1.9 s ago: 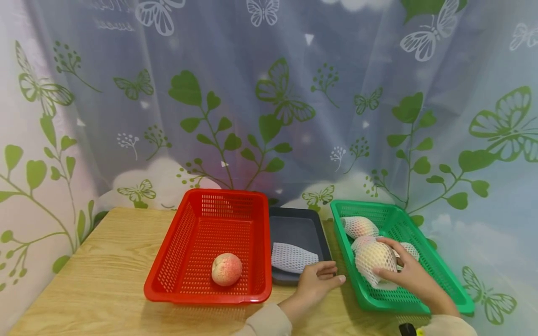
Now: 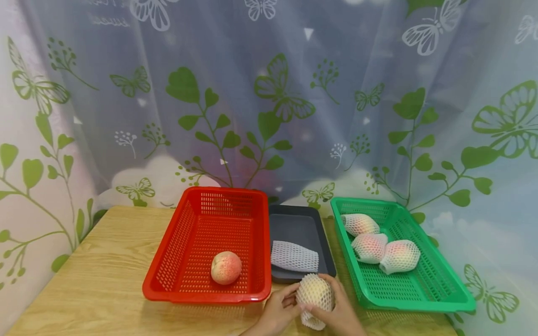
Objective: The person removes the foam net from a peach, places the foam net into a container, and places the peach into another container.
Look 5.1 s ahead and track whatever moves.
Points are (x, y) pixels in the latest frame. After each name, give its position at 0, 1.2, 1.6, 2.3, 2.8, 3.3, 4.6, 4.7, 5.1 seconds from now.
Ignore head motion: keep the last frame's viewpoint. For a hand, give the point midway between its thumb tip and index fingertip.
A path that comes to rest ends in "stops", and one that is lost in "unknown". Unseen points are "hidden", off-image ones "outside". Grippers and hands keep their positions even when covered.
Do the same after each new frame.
right hand: (311, 281) (320, 281) (321, 282) (322, 282) (321, 281) (322, 284) (314, 286) stops

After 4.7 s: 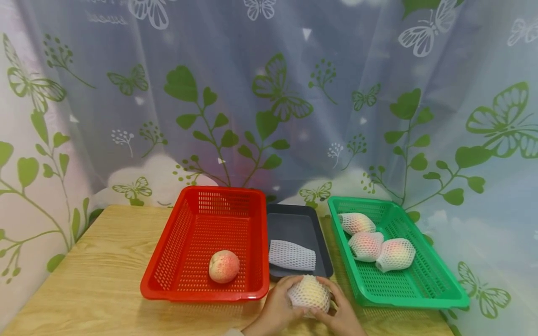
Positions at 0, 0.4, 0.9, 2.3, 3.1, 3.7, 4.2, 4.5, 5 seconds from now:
left hand: (304, 286) (302, 286) (307, 286) (300, 263) (280, 253) (293, 262) (306, 280) (305, 285) (304, 286)
right hand: (311, 284) (310, 284) (311, 285) (344, 259) (351, 256) (338, 265) (322, 278) (319, 284) (314, 285)

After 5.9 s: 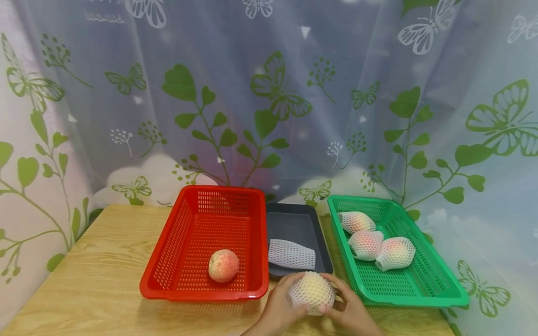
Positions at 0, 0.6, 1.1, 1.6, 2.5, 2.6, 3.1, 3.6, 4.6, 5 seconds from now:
yellow peach: (312, 293) (316, 282) (312, 275) (313, 267) (312, 268) (311, 269) (307, 271) (298, 277) (295, 282) (290, 275)
white foam net: (311, 293) (313, 283) (307, 275) (307, 268) (307, 269) (307, 270) (306, 272) (303, 276) (302, 282) (301, 276)
left hand: (306, 284) (307, 274) (300, 266) (277, 256) (285, 263) (285, 263) (289, 262) (288, 266) (286, 274) (282, 268)
right hand: (318, 283) (321, 273) (314, 263) (317, 256) (315, 258) (315, 258) (314, 263) (313, 267) (313, 268) (312, 263)

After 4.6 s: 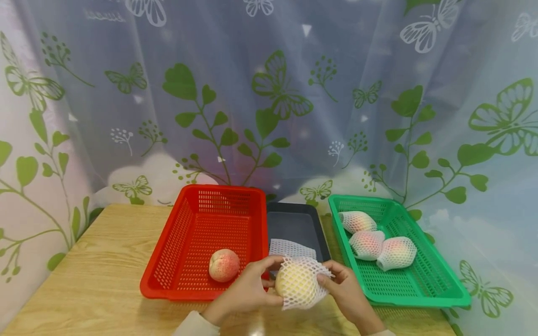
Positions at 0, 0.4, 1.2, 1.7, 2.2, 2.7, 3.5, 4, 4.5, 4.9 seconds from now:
yellow peach: (296, 282) (291, 275) (265, 256) (227, 252) (203, 254) (195, 263) (202, 271) stops
white foam net: (303, 282) (302, 276) (305, 258) (307, 245) (305, 232) (302, 228) (291, 237) stops
left hand: (287, 274) (282, 268) (262, 253) (227, 247) (206, 249) (200, 258) (207, 265) stops
right hand: (314, 268) (313, 263) (319, 248) (321, 234) (319, 225) (314, 222) (303, 231) (303, 236) (307, 236) (308, 233)

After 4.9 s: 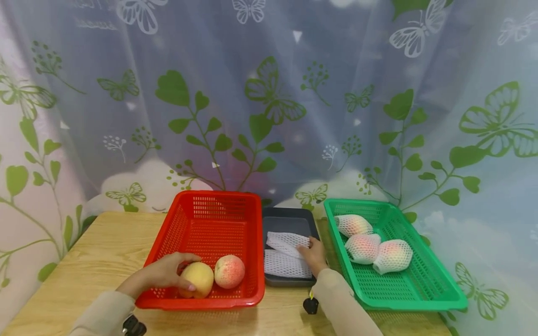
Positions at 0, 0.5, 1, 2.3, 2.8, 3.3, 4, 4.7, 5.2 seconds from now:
left hand: (204, 269) (207, 260) (228, 249) (326, 272) (350, 282) stops
right hand: (304, 237) (302, 228) (309, 210) (394, 220) unknown

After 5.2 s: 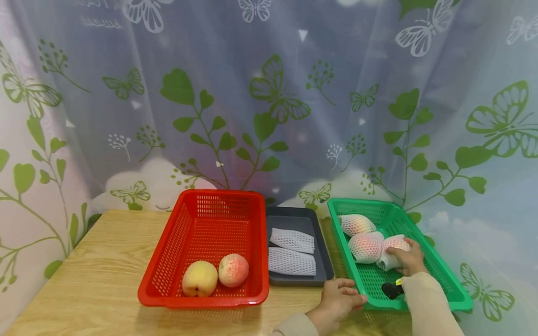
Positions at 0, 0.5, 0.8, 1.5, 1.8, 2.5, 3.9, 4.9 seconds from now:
pink peach in foam net: (396, 251) (398, 249) (398, 247) (400, 239) (398, 234) (376, 228) (323, 264) (311, 298)
left hand: (357, 284) (357, 284) (357, 284) (356, 283) (351, 279) (323, 252) (310, 251) (303, 282)
right hand: (390, 238) (394, 236) (394, 234) (397, 228) (394, 224) (373, 217) (319, 254) (312, 286)

